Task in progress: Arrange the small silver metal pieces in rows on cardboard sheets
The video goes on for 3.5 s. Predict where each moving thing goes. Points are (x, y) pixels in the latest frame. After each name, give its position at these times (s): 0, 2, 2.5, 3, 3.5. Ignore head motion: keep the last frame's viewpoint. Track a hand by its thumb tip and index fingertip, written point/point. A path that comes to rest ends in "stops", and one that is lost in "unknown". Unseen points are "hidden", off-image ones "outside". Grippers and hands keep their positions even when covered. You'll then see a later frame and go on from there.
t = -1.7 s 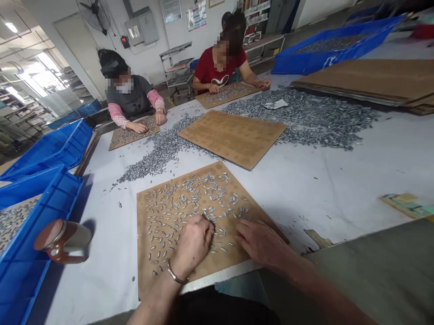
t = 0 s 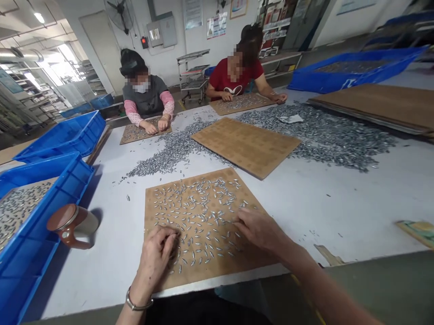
small silver metal pieces: (176, 233) (236, 214) (240, 207) (240, 208) (230, 200)
left hand: (173, 234)/(177, 236) (233, 218)/(235, 225) (237, 212)/(237, 218) (236, 214)/(239, 221) (225, 203)/(230, 209)
right hand: (238, 219)/(240, 228) (257, 223)/(256, 231) (268, 221)/(267, 230) (256, 219)/(257, 229) (259, 219)/(258, 227)

